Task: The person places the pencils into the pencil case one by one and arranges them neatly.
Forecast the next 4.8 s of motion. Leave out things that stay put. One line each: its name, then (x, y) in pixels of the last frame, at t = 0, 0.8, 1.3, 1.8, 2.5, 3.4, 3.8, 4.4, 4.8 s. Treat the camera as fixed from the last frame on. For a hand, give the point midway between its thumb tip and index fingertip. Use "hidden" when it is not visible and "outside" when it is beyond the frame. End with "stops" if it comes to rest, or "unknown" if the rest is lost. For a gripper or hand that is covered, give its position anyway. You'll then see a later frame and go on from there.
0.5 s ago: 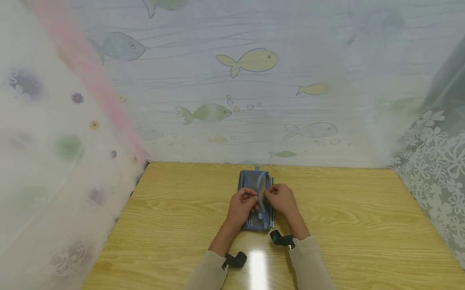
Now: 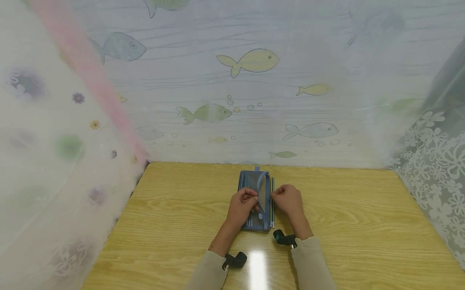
teal pencil: (274, 202) (279, 203) (276, 201) (269, 202) (267, 200) (264, 200) stops
right hand: (272, 196) (276, 199) (274, 199) (270, 199) (267, 197) (263, 195) stops

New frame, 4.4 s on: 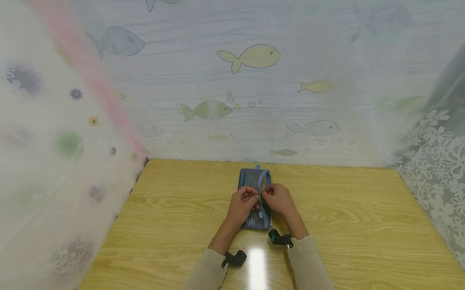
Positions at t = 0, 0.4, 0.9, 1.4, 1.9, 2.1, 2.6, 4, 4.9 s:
right hand: (262, 193) (261, 194) (261, 194) (271, 191) (273, 197) (274, 199) (274, 199) (272, 201) (270, 197)

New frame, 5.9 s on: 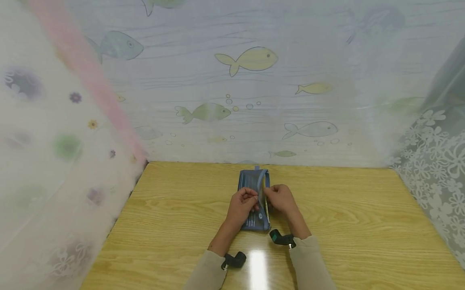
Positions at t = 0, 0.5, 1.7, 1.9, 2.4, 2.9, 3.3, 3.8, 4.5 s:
right hand: (264, 194) (261, 195) (261, 196) (261, 196) (260, 195) (260, 194) (260, 196) (265, 202) (291, 204)

